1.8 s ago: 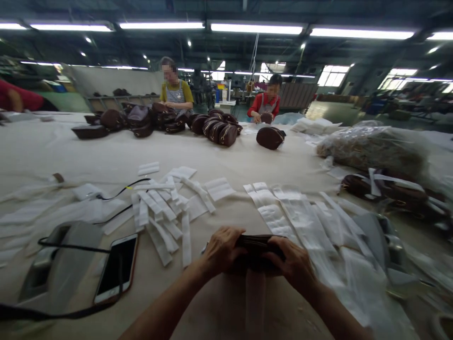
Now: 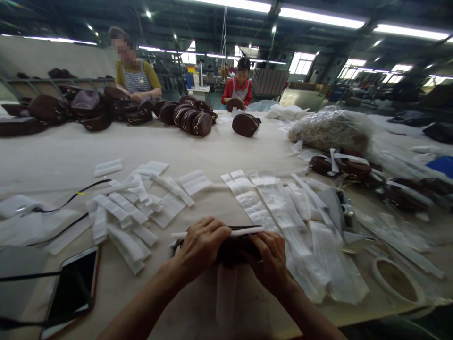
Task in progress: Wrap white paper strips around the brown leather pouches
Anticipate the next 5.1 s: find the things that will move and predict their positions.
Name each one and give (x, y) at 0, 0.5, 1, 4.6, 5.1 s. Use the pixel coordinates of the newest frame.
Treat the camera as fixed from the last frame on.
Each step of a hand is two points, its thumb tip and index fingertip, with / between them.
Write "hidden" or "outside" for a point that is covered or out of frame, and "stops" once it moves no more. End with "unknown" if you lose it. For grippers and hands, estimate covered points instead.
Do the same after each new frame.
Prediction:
short narrow white paper strip: (219, 232) (225, 231) (231, 230) hidden hidden
right hand: (248, 250)/(250, 238) (247, 247)/(244, 231) (262, 235)/(255, 228) (274, 197)/(279, 191) (262, 185)/(262, 186)

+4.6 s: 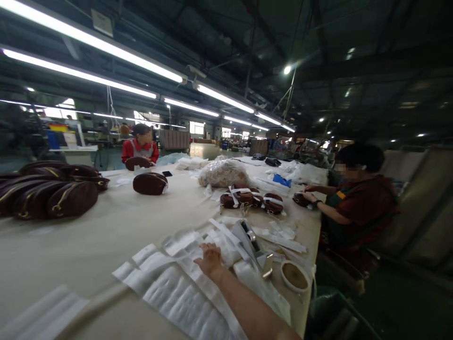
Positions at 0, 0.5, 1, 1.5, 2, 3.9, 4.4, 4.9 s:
right hand: (195, 262)/(199, 250) (176, 258)/(176, 257) outside outside outside unknown

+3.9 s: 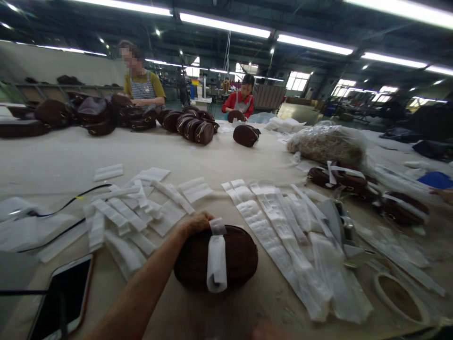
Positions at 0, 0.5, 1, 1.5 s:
left hand: (224, 228)/(215, 232) (220, 229)/(213, 230) (218, 230)/(214, 230) (211, 231)/(216, 229)

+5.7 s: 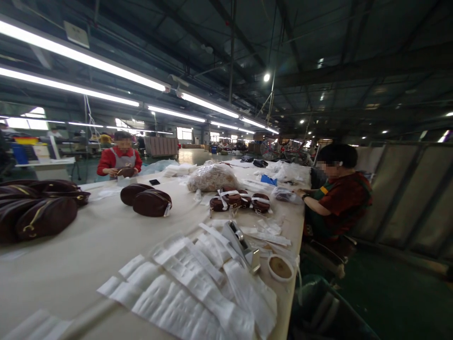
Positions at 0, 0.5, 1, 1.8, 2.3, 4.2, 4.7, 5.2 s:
long narrow white paper strip: (218, 237) (218, 237) (218, 237) (218, 237) (218, 237) (214, 235) (220, 227) (214, 324)

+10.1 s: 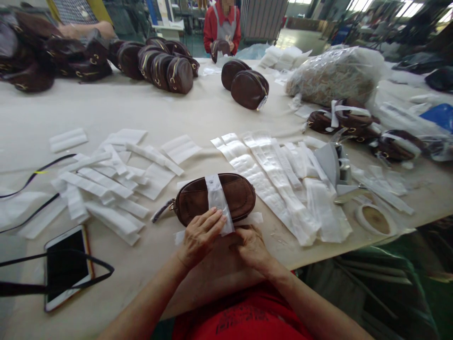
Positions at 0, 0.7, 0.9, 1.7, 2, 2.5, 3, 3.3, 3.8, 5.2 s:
wide white paper strip: (219, 204) (218, 204) (219, 205) (222, 213) (222, 213) (220, 213) (219, 212) (220, 214) (221, 215) (216, 197)
left hand: (216, 226)/(226, 220) (215, 226)/(226, 220) (216, 227)/(226, 219) (218, 232)/(228, 224) (218, 235)/(224, 229) (217, 237)/(225, 229) (220, 234)/(225, 230) (219, 236)/(223, 237) (219, 235)/(230, 231) (216, 239)/(219, 211)
right hand: (236, 247)/(228, 244) (233, 246)/(222, 241) (223, 251)/(217, 252) (242, 268)/(229, 263) (241, 267)/(229, 261) (236, 267)/(226, 264) (240, 265)/(228, 261) (235, 266)/(225, 265) (237, 265)/(227, 265) (219, 202)/(219, 208)

